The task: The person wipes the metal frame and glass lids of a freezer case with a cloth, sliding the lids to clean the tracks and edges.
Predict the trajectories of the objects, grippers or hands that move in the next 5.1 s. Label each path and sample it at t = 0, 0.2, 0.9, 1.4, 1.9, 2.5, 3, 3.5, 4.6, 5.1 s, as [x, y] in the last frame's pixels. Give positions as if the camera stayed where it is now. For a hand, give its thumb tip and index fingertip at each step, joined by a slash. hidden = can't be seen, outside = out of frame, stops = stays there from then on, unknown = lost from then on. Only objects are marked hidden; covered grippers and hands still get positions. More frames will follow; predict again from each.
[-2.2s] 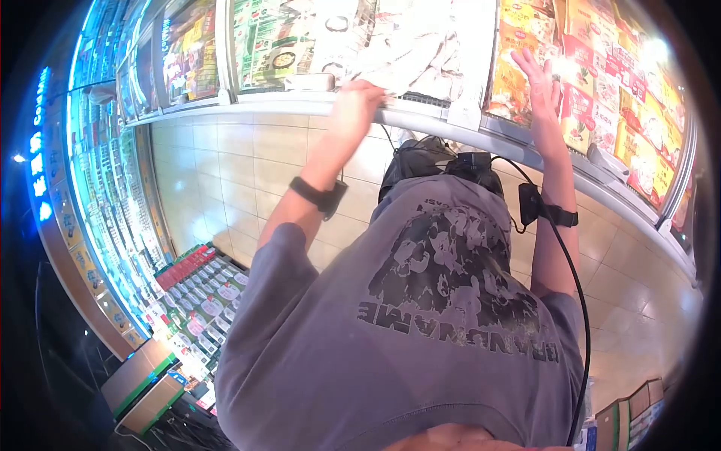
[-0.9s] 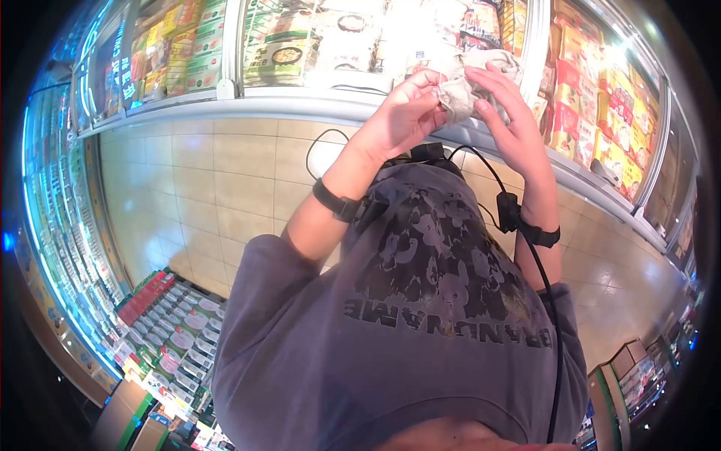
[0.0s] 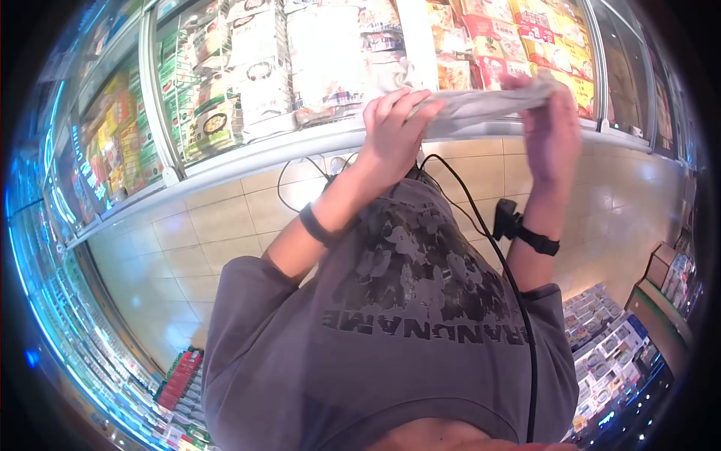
light grey cleaning cloth: [484, 104] [563, 126] [533, 108] [537, 108] [537, 111] [537, 117] [540, 115] [542, 115] [544, 117] [546, 120]
left hand: [417, 132]/[439, 105] [423, 124]/[434, 103] [408, 130]/[419, 109] [405, 129]/[418, 108] [418, 126]/[416, 102] [417, 123]/[404, 99] [415, 123]/[401, 100] [414, 123]/[401, 101] [410, 123]/[400, 103] [410, 116]/[396, 99]
right hand: [556, 93]/[538, 73] [654, 135]/[649, 119] [453, 103]/[451, 96] [452, 105]/[455, 103] [447, 102]/[449, 98] [442, 102]/[444, 97] [447, 104]/[447, 97] [445, 107]/[448, 100] [450, 105]/[453, 98] [459, 91]/[458, 83]

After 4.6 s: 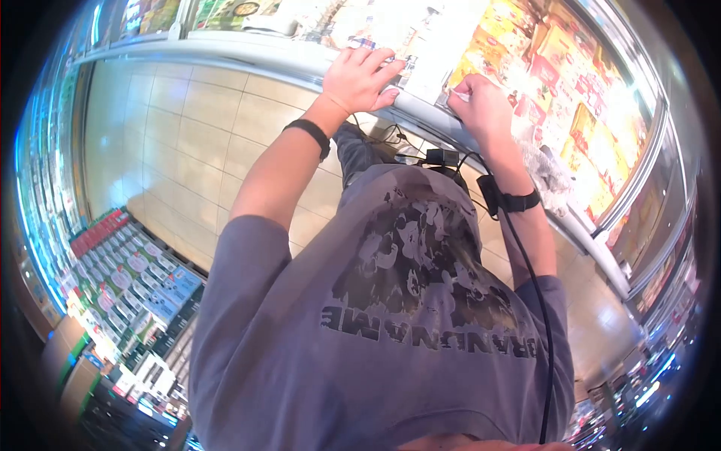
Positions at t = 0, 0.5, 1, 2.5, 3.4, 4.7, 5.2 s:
left hand: [399, 86]/[401, 63] [395, 72]/[394, 51] [183, 438]/outside [434, 93]/[418, 58] [431, 88]/[422, 64] stops
right hand: [453, 96]/[461, 93] [471, 90]/[475, 82] [453, 93]/[455, 87] [447, 90]/[448, 91] [453, 99]/[456, 100] [448, 92]/[450, 91] [445, 88]/[450, 88]

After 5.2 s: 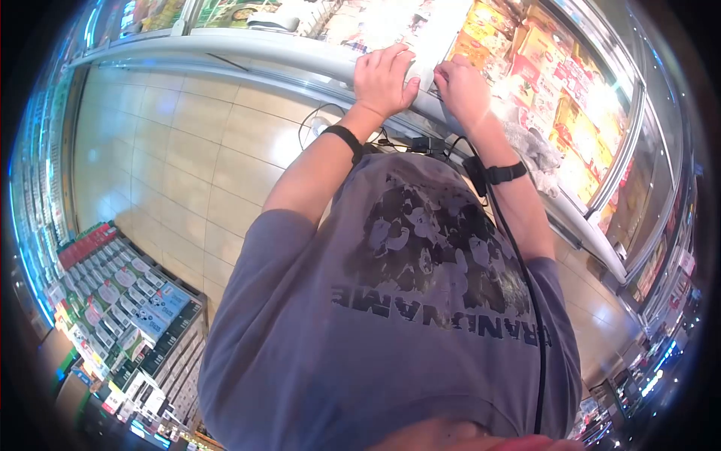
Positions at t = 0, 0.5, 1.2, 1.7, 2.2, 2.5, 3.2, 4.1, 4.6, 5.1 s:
light grey cleaning cloth: [532, 149] [532, 150] [533, 152] [536, 154] [542, 158] [544, 160] [534, 140] [534, 127] [533, 128] [536, 136]
left hand: [421, 78]/[413, 56] [419, 75]/[411, 54] [420, 75]/[415, 54] [417, 74]/[412, 54] [417, 75]/[412, 57] [418, 74]/[411, 58] [409, 53]/[412, 49] [408, 60]/[414, 53] stops
right hand: [436, 77]/[440, 78] [436, 74]/[440, 75] [435, 76]/[436, 74] [443, 83]/[447, 83] [463, 97]/[466, 98] [462, 95]/[463, 95] [460, 97]/[461, 98] [459, 86]/[462, 87] [453, 85]/[456, 86] [446, 81]/[450, 85]

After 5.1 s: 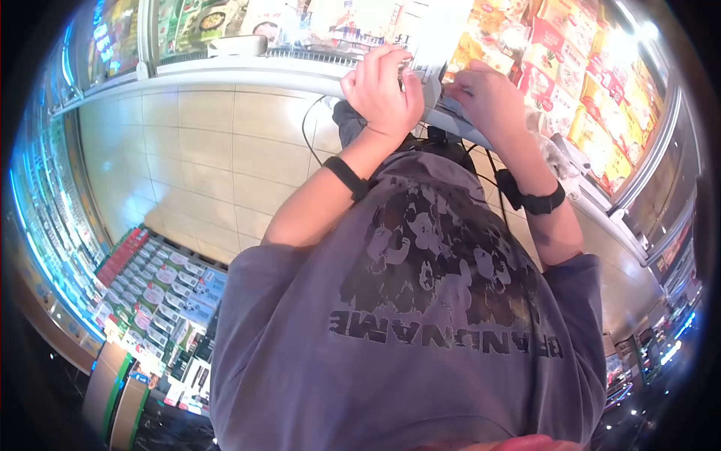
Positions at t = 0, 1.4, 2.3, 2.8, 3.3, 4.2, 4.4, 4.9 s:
light grey cleaning cloth: [560, 161] [558, 176] [558, 173] [561, 170] [567, 174] [564, 151] stops
right hand: [455, 88]/[461, 91] [475, 107]/[476, 104] [488, 114]/[485, 111] [494, 113]/[491, 111] [511, 124]/[508, 120] [521, 135]/[528, 128] [522, 135]/[525, 128] [514, 134]/[515, 122]

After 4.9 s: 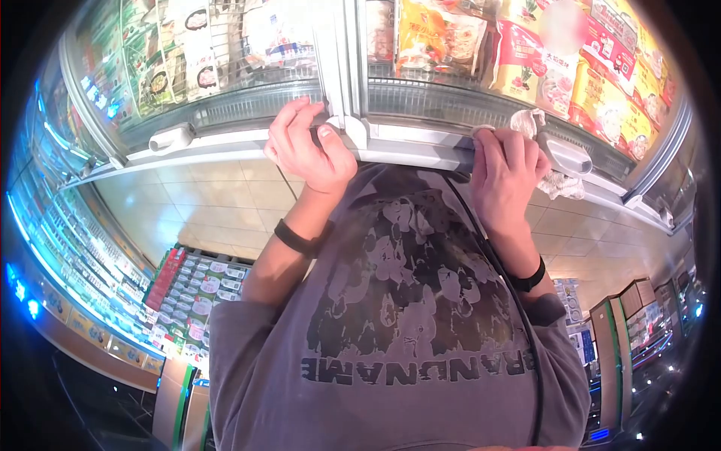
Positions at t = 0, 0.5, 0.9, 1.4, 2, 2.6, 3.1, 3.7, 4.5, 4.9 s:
light grey cleaning cloth: [546, 156] [534, 153] [565, 208] [580, 244] [495, 177] hidden hidden hidden hidden [410, 165]
right hand: [480, 147]/[478, 134] [569, 168]/[567, 152] [621, 258]/[621, 244] [611, 272]/[619, 265] [511, 155]/[509, 147] [509, 157]/[499, 145] [480, 150]/[470, 142] [442, 138]/[440, 132] [387, 126]/[388, 118] [430, 118]/[421, 108]

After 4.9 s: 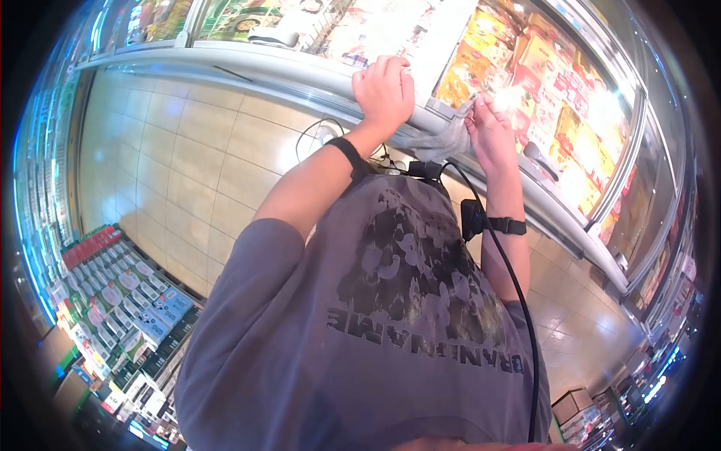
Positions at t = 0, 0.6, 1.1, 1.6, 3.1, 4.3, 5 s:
light grey cleaning cloth: [447, 135] [460, 140] [488, 199] [564, 207] [553, 188] [586, 209] [601, 110]
left hand: [406, 74]/[406, 66] [462, 129]/[471, 114] [479, 207]/[487, 192] [515, 186]/[521, 180] [515, 152]/[529, 144] [518, 157]/[528, 150] [516, 155]/[524, 148]
right hand: [475, 99]/[469, 95] [488, 123]/[484, 116] [505, 201]/[502, 200] [608, 226]/[606, 219] [548, 196]/[554, 185] [620, 185]/[619, 176] [595, 126]/[607, 108]

